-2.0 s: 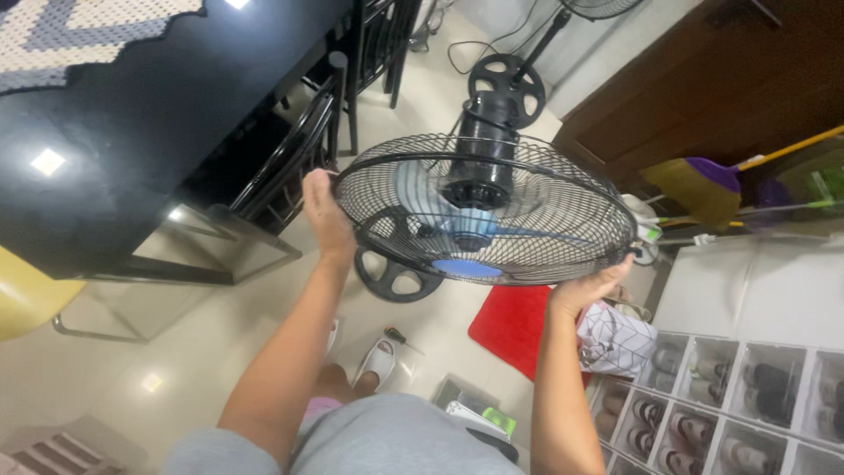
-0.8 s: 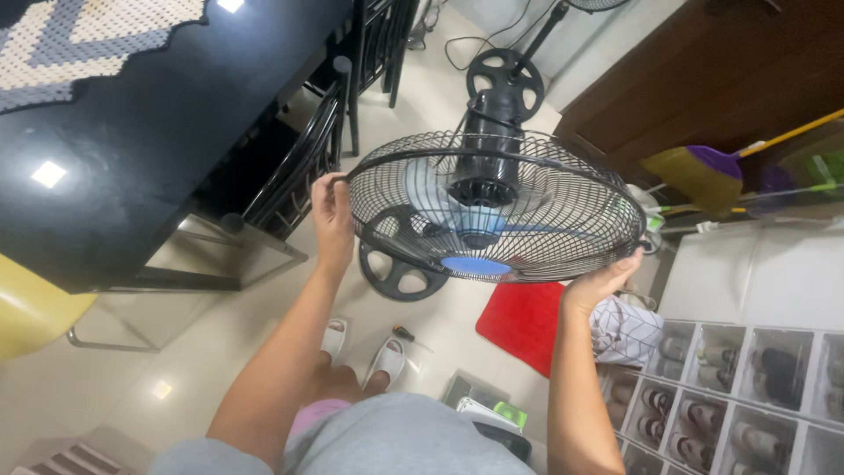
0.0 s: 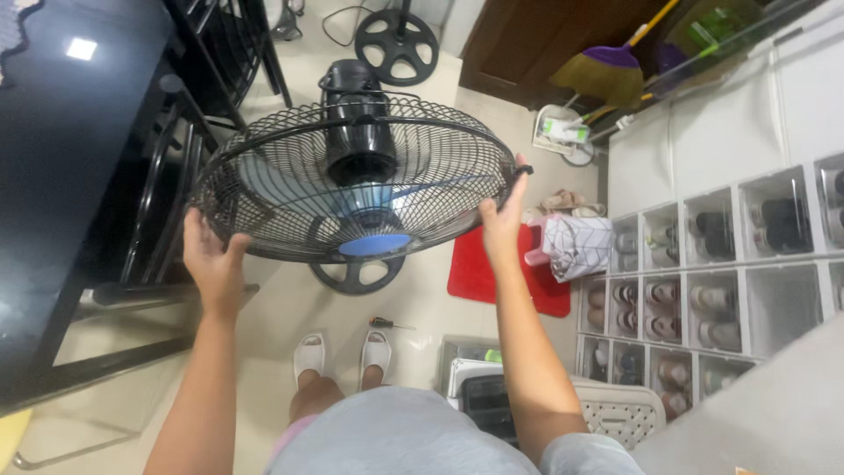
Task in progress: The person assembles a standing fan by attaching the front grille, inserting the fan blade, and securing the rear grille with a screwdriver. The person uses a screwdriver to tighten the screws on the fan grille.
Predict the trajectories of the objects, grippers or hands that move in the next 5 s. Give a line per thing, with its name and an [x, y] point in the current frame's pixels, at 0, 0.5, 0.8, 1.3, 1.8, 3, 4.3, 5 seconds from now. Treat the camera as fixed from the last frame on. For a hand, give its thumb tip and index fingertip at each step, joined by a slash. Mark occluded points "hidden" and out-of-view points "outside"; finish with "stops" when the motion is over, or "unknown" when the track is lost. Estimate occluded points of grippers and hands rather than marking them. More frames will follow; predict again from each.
black standing fan with blue blades: [364, 185] [359, 189] [344, 191] [337, 200] [337, 200] [337, 200] [366, 215] [369, 232]
yellow and black screwdriver: [384, 323] [384, 323] [384, 323] [384, 323] [384, 323] [384, 323] [552, 216] [562, 206]
left hand: [249, 237]/[203, 203] [261, 249]/[179, 213] [229, 265]/[189, 232] [310, 283]/[323, 280] [383, 305]/[385, 304] [377, 318]/[369, 311] [310, 251]/[326, 246] [265, 285]/[228, 271]
right hand: [485, 202]/[523, 159] [485, 207]/[516, 165] [481, 214]/[504, 174] [485, 259]/[489, 236] [452, 302]/[460, 292] [400, 336]/[399, 333] [506, 233]/[510, 218] [511, 225]/[521, 236]

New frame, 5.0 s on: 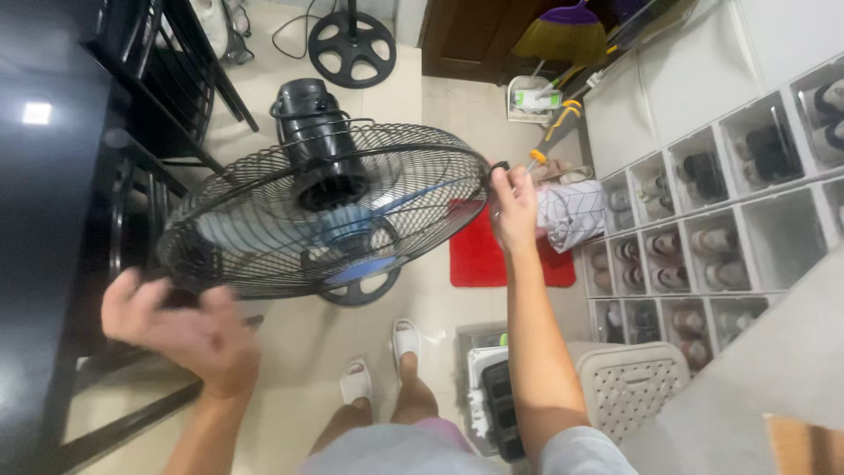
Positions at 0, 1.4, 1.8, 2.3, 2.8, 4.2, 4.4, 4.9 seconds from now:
black standing fan with blue blades: [335, 211] [383, 189] [391, 185] [388, 184] [384, 188] [384, 189] [383, 189] [377, 194]
yellow and black screwdriver: [551, 137] [548, 131] [551, 169] [507, 156] [534, 145] [574, 133] [517, 154] [524, 124]
left hand: [220, 293]/[169, 285] [488, 168]/[480, 162] [487, 172]/[484, 163] [495, 162]/[487, 161] [496, 161]/[487, 164] [495, 165]/[489, 168] [498, 163]/[491, 165] [503, 165]/[501, 163]
right hand: [500, 173]/[514, 183] [519, 172]/[513, 165] [537, 193]/[521, 177] [528, 194]/[515, 196] [526, 192]/[512, 178] [563, 164]/[570, 142] [522, 183]/[523, 157] [512, 150]/[508, 147]

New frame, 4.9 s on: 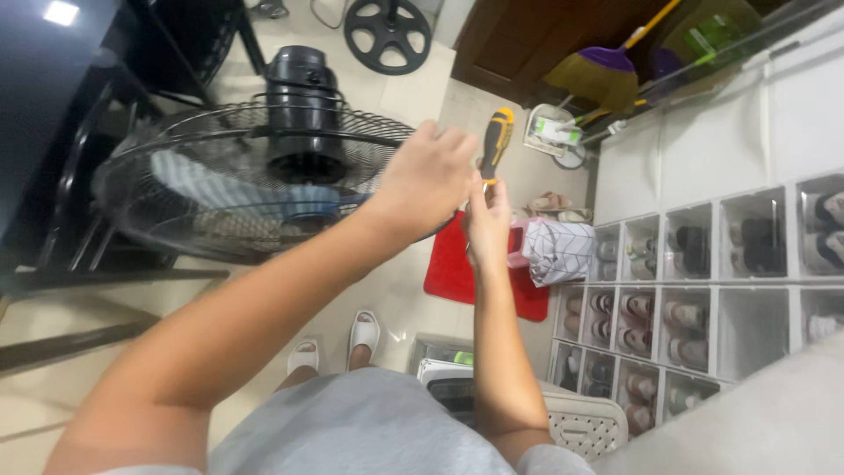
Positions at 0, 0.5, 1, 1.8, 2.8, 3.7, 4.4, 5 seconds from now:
black standing fan with blue blades: [290, 182] [351, 173] [297, 185] [319, 175] [323, 170] [305, 182] stops
yellow and black screwdriver: [493, 153] [486, 129] [364, 115] [185, 161] [86, 202] [131, 188] [122, 196] [100, 193]
left hand: [454, 189]/[453, 186] [300, 200]/[311, 188] [79, 213]/[104, 193] [123, 197]/[123, 185] [105, 206]/[111, 195] [133, 190]/[157, 194] [135, 195]/[151, 185] [117, 185]/[132, 192]
right hand: [475, 176]/[474, 172] [467, 162]/[474, 143] [360, 164]/[374, 125] [206, 223]/[240, 162] [99, 200]/[65, 130] [61, 173]/[69, 166] [61, 176]/[63, 166] [136, 239]/[72, 153]

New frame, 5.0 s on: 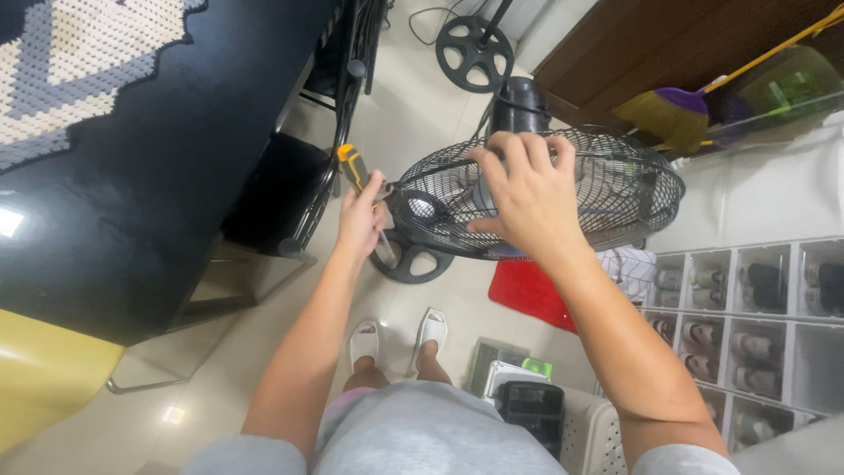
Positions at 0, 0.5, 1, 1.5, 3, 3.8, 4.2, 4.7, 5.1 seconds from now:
black standing fan with blue blades: [541, 191] [540, 192] [536, 193] [534, 198] [541, 211] [530, 184] [531, 184] [531, 185] [543, 184]
yellow and black screwdriver: [360, 182] [367, 179] [363, 178] [320, 172] [473, 314] [587, 241] [584, 227] [565, 239] hidden
left hand: [380, 177]/[381, 184] [375, 187]/[366, 167] [365, 194]/[357, 176] [342, 193]/[317, 172] [470, 330]/[457, 297] [470, 247]/[452, 232] [463, 232]/[467, 228] [458, 233]/[460, 227] [450, 219]/[457, 215]
right hand: [472, 230]/[473, 153] [466, 221]/[472, 149] [462, 222]/[472, 149] [459, 225]/[472, 156] [482, 332]/[479, 325] [585, 244]/[581, 248] [564, 244]/[559, 244] [549, 233]/[542, 232] [549, 233]/[542, 228]

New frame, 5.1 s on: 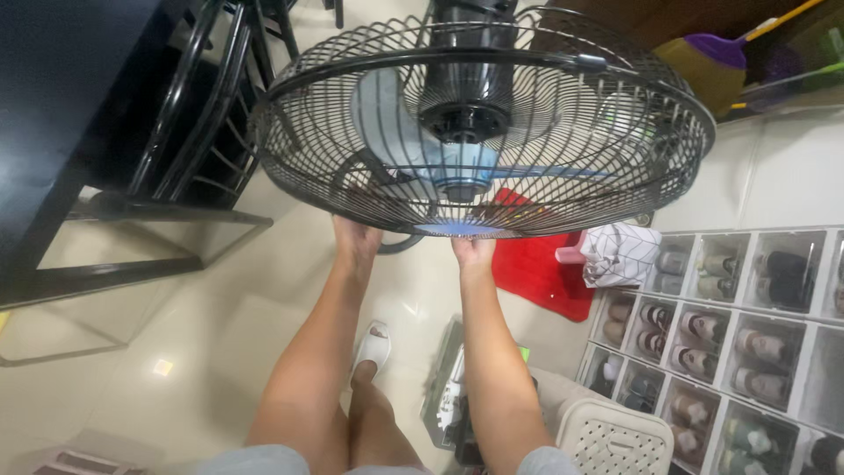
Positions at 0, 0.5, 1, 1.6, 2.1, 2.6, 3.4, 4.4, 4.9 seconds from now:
black standing fan with blue blades: [467, 142] [477, 136] [463, 135] [443, 113] [451, 125] [445, 121] [475, 110] [473, 115] [462, 112]
yellow and black screwdriver: hidden hidden hidden hidden hidden [519, 236] [458, 291] [506, 261] [501, 273]
left hand: [350, 182]/[359, 178] [349, 182]/[361, 177] [331, 214]/[358, 192] [422, 220]/[420, 209] [422, 209]/[417, 204] [412, 242]/[405, 208] [415, 247]/[412, 214] stops
right hand: [488, 204]/[479, 199] [487, 204]/[485, 211] [483, 208]/[482, 216] [475, 199]/[468, 205] [501, 195]/[484, 202] [499, 236]/[486, 218] [471, 304]/[478, 310] [498, 270]/[501, 272] [498, 278]/[502, 283]

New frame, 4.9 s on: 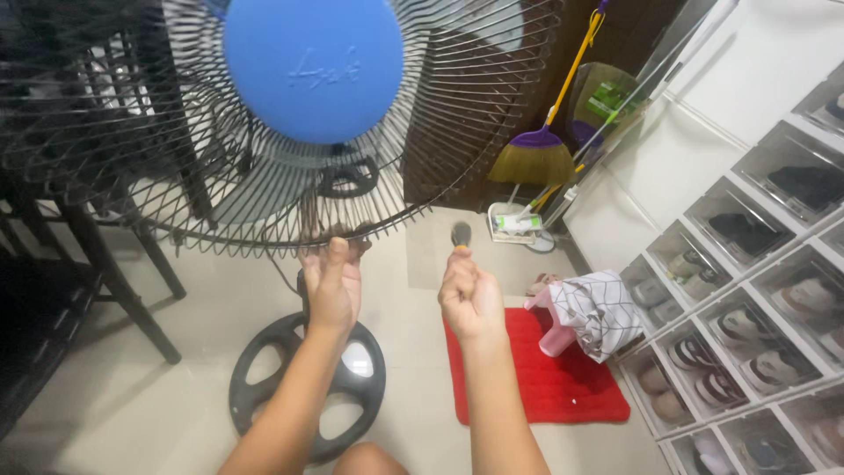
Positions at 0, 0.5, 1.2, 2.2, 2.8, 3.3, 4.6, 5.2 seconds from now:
black standing fan with blue blades: [310, 77] [336, 78] [371, 75] [332, 86] [350, 93] [351, 91] [366, 94] [370, 92]
yellow and black screwdriver: [462, 240] [439, 215] [438, 216] [363, 271] [169, 277] [217, 266] [325, 250] [335, 246]
left hand: [340, 240]/[322, 218] [343, 243]/[325, 223] [249, 264]/[236, 242] [125, 230]/[124, 216] [145, 237]/[127, 228] [146, 237]/[131, 226] [140, 233]/[138, 225] [261, 264]/[160, 250]
right hand: [464, 252]/[471, 248] [445, 241]/[450, 243] [407, 224]/[422, 229] [377, 260]/[353, 284] [196, 322]/[194, 328] [230, 297]/[235, 305] [295, 257]/[288, 255] [284, 263]/[278, 246]

